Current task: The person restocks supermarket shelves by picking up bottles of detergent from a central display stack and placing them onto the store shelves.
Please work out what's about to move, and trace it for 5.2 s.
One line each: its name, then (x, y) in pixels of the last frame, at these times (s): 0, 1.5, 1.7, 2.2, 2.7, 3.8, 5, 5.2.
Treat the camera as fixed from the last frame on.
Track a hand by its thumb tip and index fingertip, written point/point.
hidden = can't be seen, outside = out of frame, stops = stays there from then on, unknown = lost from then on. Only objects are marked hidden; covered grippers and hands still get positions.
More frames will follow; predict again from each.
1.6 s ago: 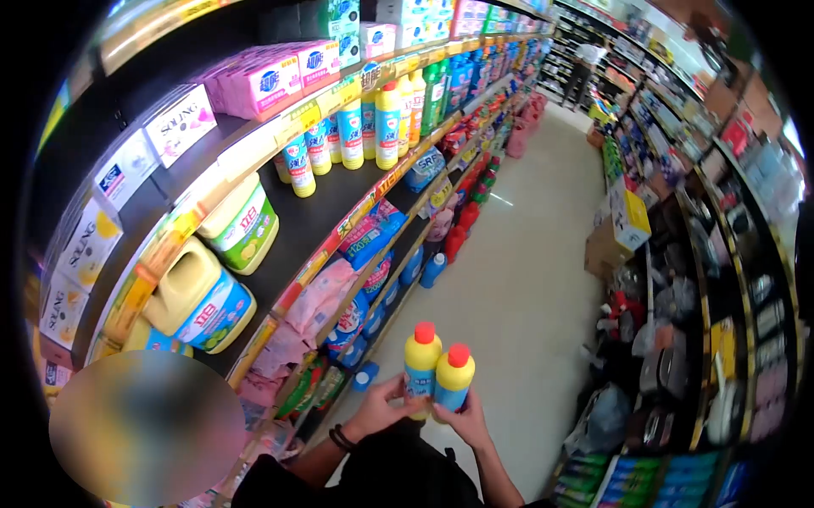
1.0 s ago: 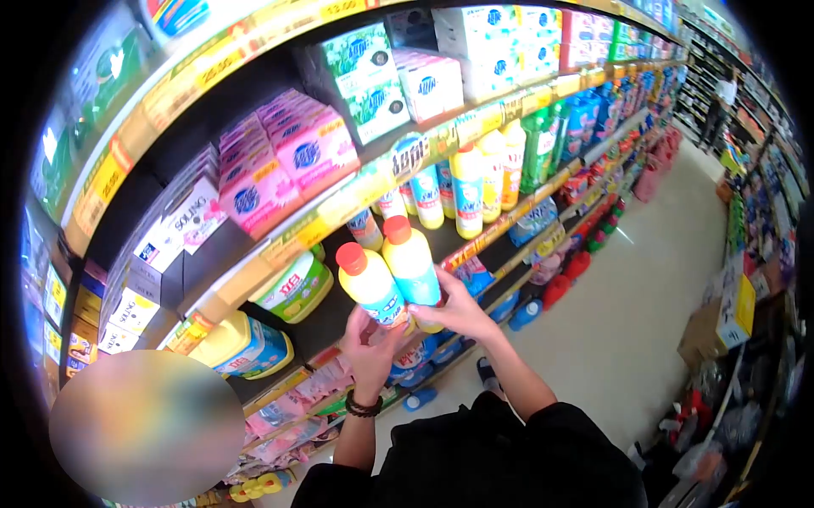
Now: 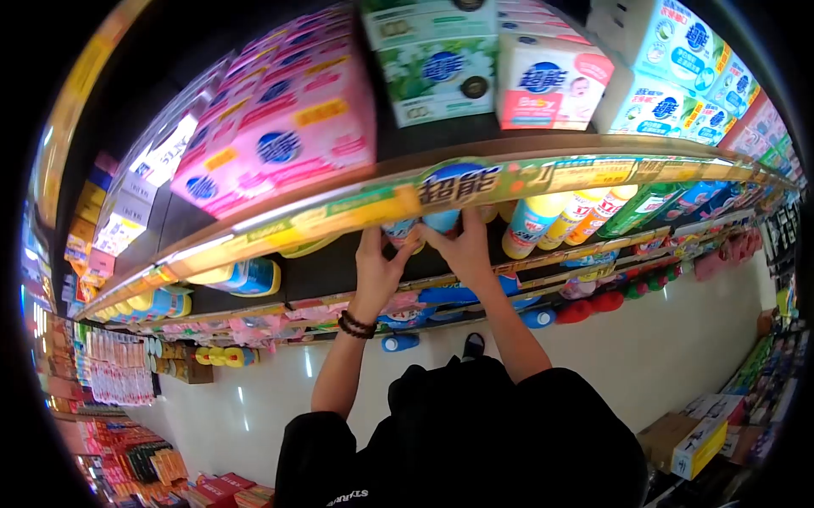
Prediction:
yellow detergent bottle with red cap and blue label: (398, 230) (409, 208) (393, 222) (351, 236) hidden hidden hidden hidden
yellow detergent bottle with red cap and blue label: (440, 221) (433, 214) (433, 214) (378, 240) hidden hidden hidden hidden
left hand: (412, 241)/(392, 216) (408, 245)/(391, 219) (400, 255)/(375, 225) (303, 431)/(296, 421) (243, 472)/(239, 465) (162, 458)/(163, 456) (110, 416)/(111, 415) (110, 412)/(110, 411)
right hand: (418, 231)/(440, 192) (440, 229)/(461, 205) (442, 229)/(459, 208) (299, 383)/(294, 376) (221, 480)/(220, 476) (166, 455)/(169, 455) (108, 415)/(110, 415) (110, 412)/(112, 413)

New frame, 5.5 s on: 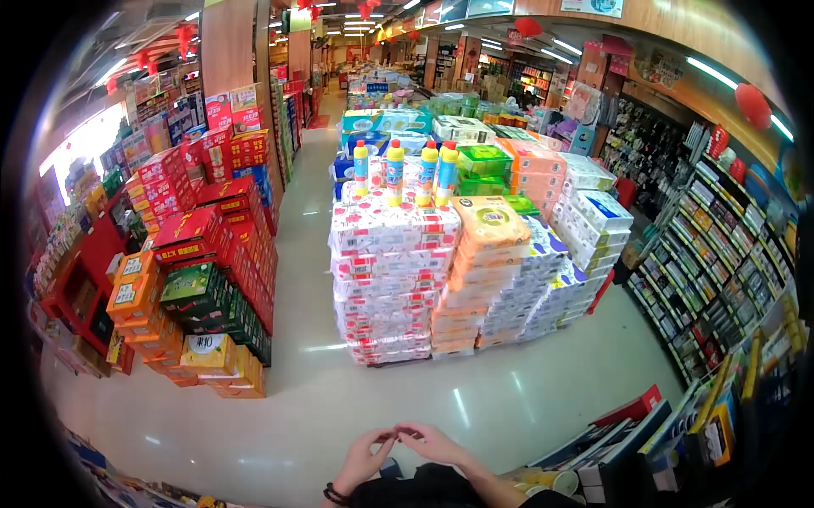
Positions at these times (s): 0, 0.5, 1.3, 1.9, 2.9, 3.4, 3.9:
yellow detergent bottle with red cap and blue label: (394, 173) (394, 173) (391, 184) (383, 269) outside hidden hidden
left hand: (393, 443)/(394, 432) (380, 280)/(378, 266) (391, 194)/(388, 183) (370, 271)/(394, 259) outside unknown
right hand: (400, 436)/(394, 429) (398, 266)/(396, 262) (389, 208)/(403, 201) (372, 303)/(397, 304) outside outside unknown

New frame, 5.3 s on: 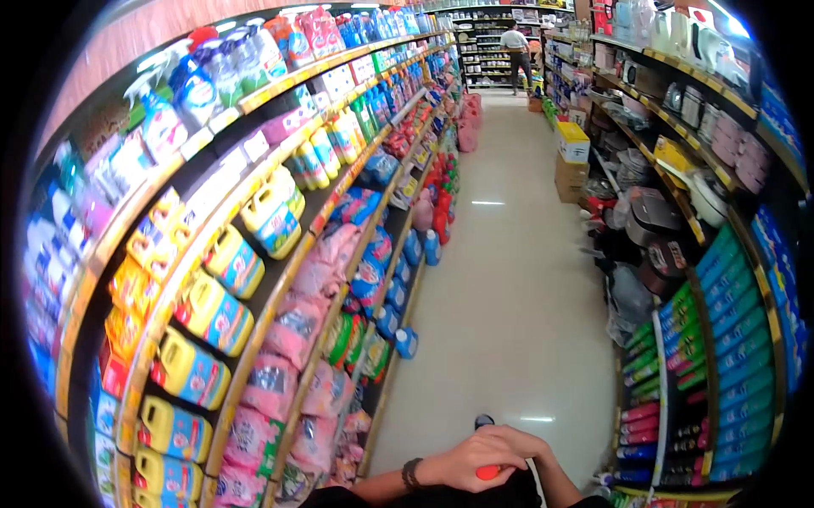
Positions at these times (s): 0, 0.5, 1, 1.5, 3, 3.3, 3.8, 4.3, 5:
yellow detergent bottle with red cap and blue label: (491, 469) (436, 283) (374, 188) (343, 155) (339, 155) stops
left hand: (510, 470)/(520, 466) (448, 272)/(432, 250) (380, 187)/(365, 179) (352, 157)/(338, 150) (334, 167)/(334, 172) (333, 168)/(332, 173) (337, 163)/(330, 162) (344, 161)/(331, 161) (347, 161)/(331, 160)
right hand: (481, 456)/(472, 443) (439, 299)/(437, 281) (380, 194)/(376, 173) (350, 158)/(348, 143) (346, 166)/(349, 158) (346, 166)/(349, 158) (347, 167)/(349, 158) (350, 164)/(349, 157) (352, 158)/(353, 147)

